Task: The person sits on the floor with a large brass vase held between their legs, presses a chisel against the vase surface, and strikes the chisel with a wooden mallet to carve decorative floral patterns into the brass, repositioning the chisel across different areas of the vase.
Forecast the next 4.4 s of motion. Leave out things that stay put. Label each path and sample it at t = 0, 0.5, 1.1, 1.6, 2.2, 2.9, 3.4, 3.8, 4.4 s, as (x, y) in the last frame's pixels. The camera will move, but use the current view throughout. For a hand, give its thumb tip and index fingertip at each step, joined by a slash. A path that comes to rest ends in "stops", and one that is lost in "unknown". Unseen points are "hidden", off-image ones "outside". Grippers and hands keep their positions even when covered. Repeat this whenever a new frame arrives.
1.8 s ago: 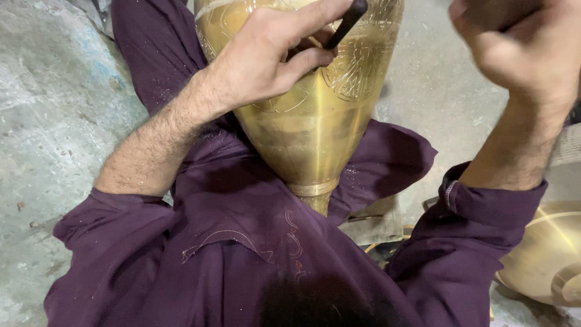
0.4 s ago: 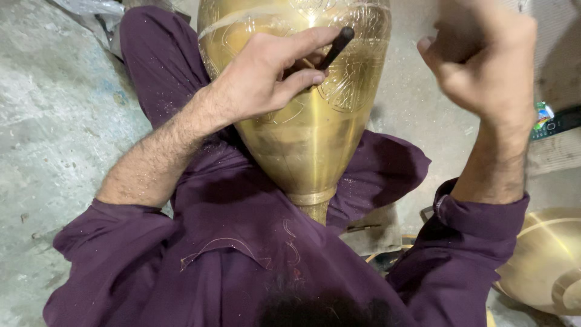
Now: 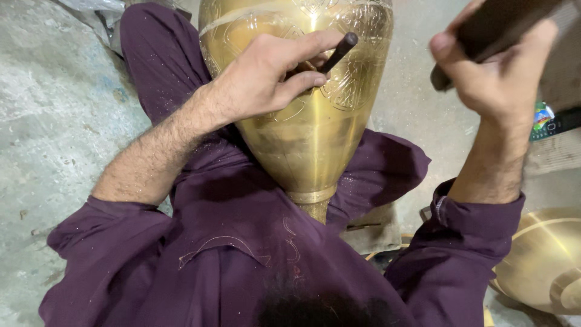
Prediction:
dark metal chisel: (336, 57) (336, 64) (339, 77) (341, 103) (323, 129) (327, 122) (331, 108) (325, 122) (314, 127)
wooden mallet stick: (495, 32) (481, 44) (468, 73) (458, 151) (360, 162) (405, 194) (404, 169) (387, 171) (355, 161)
left hand: (323, 79)/(345, 37) (324, 87)/(349, 44) (324, 98)/(354, 64) (317, 115)/(359, 103) (299, 125)/(339, 140) (303, 121)/(345, 132) (304, 109)/(348, 112) (300, 118)/(342, 127) (288, 120)/(332, 140)
right hand: (448, 48)/(465, 43) (442, 60)/(465, 40) (430, 93)/(443, 88) (389, 132)/(404, 132) (359, 140)/(372, 144) (373, 145)/(394, 152) (369, 140)/(386, 141) (363, 144)/(382, 145) (354, 142)/(362, 150)

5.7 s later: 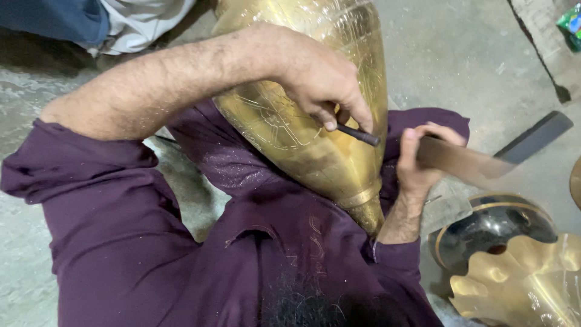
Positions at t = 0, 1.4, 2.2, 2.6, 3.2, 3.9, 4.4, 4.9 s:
dark metal chisel: (352, 133) (350, 126) (346, 118) (369, 83) (359, 115) (366, 89) (368, 79) (364, 80)
wooden mallet stick: (456, 161) (403, 138) (475, 148) (448, 137) (476, 150) (486, 104) (495, 85) (427, 71)
left hand: (327, 135)/(370, 136) (328, 129)/(371, 131) (324, 124)/(363, 121) (343, 99)/(373, 77) (335, 118)/(375, 118) (341, 103)/(380, 84) (345, 98)/(380, 70) (344, 95)/(374, 68)
right hand: (416, 130)/(439, 130) (404, 120)/(421, 120) (411, 112)/(431, 109) (397, 120)/(416, 110) (394, 126)/(415, 120) (410, 115)/(426, 111) (421, 104)/(440, 103) (415, 98)/(432, 91)

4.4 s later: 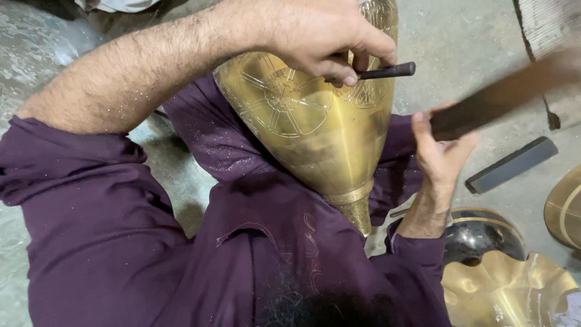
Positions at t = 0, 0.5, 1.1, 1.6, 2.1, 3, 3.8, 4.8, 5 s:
dark metal chisel: (376, 74) (372, 74) (376, 68) (377, 68) (379, 73) (371, 70) (368, 72) (362, 77) (359, 78)
wooden mallet stick: (499, 98) (434, 75) (517, 105) (508, 86) (496, 90) (491, 85) (433, 76) (512, 99) (520, 97)
left hand: (350, 90)/(390, 66) (349, 87)/(384, 62) (353, 82)/(385, 60) (356, 85)/(389, 65) (356, 88)/(396, 69) (357, 87)/(395, 68) (355, 88)/(390, 68) (346, 91)/(379, 75) (345, 93)/(380, 76)
right hand: (423, 109)/(443, 109) (418, 101)/(436, 96) (442, 103)/(469, 87) (442, 85)/(462, 76) (422, 83)/(438, 78) (426, 78)/(444, 73) (422, 77)/(438, 74) (423, 85)/(439, 77) (429, 83)/(441, 80)

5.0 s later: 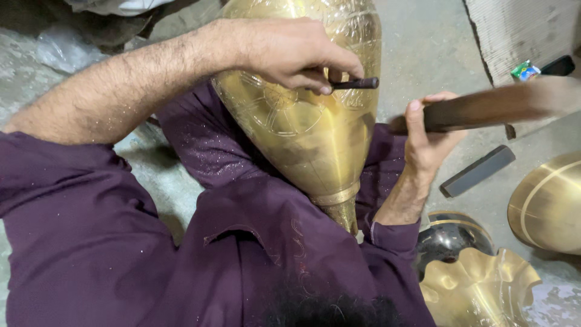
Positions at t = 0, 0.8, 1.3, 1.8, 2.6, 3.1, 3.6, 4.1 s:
large engraved brass vase: (301, 100) (301, 100) (301, 100) (301, 100) (301, 100) (301, 98) (295, 98) (299, 112)
dark metal chisel: (348, 85) (338, 86) (297, 13) (354, 56) (307, 81) (310, 32) (220, 32) (285, 74)
wooden mallet stick: (486, 107) (413, 99) (463, 149) (420, 113) (331, 34) (404, 21) (425, 159) (417, 138)
left hand: (334, 99)/(366, 84) (320, 97)/(351, 82) (292, 45)/(311, 4) (339, 79)/(357, 47) (302, 89)/(297, 75) (311, 51)/(308, 33) (235, 50)/(229, 19) (294, 90)/(288, 59)
right hand: (407, 94)/(417, 92) (407, 111)/(419, 96) (415, 127)/(430, 126) (387, 128)/(398, 120) (439, 56)/(450, 32) (437, 51)/(455, 21) (393, 156)/(401, 150) (386, 143)/(398, 140)

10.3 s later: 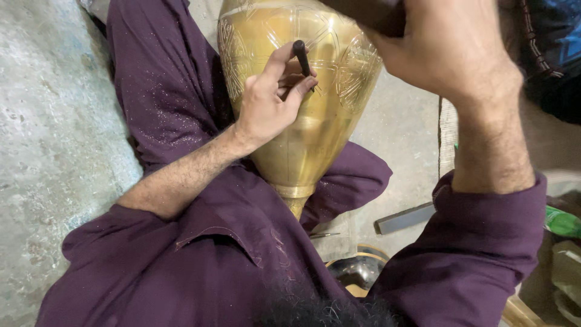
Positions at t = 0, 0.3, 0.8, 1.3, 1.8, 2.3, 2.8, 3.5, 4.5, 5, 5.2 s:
dark metal chisel: (305, 65) (303, 65) (307, 69) (319, 68) (336, 72) (343, 86) (340, 89) (339, 95) (336, 103) stops
wooden mallet stick: (372, 13) (365, 15) (387, 21) (416, 42) (444, 63) (417, 90) (467, 110) (454, 128) (391, 120) (398, 121) (391, 121)
left hand: (310, 81)/(298, 42) (309, 84)/(299, 55) (311, 85)/(302, 51) (318, 87)/(318, 49) (325, 90)/(346, 53) (326, 101)/(359, 73) (323, 102)/(355, 80) (321, 106)/(355, 85) (320, 112)/(354, 96) stops
right hand: (378, 26)/(391, 2) (385, 31)/(390, 10) (388, 41)/(399, 18) unknown

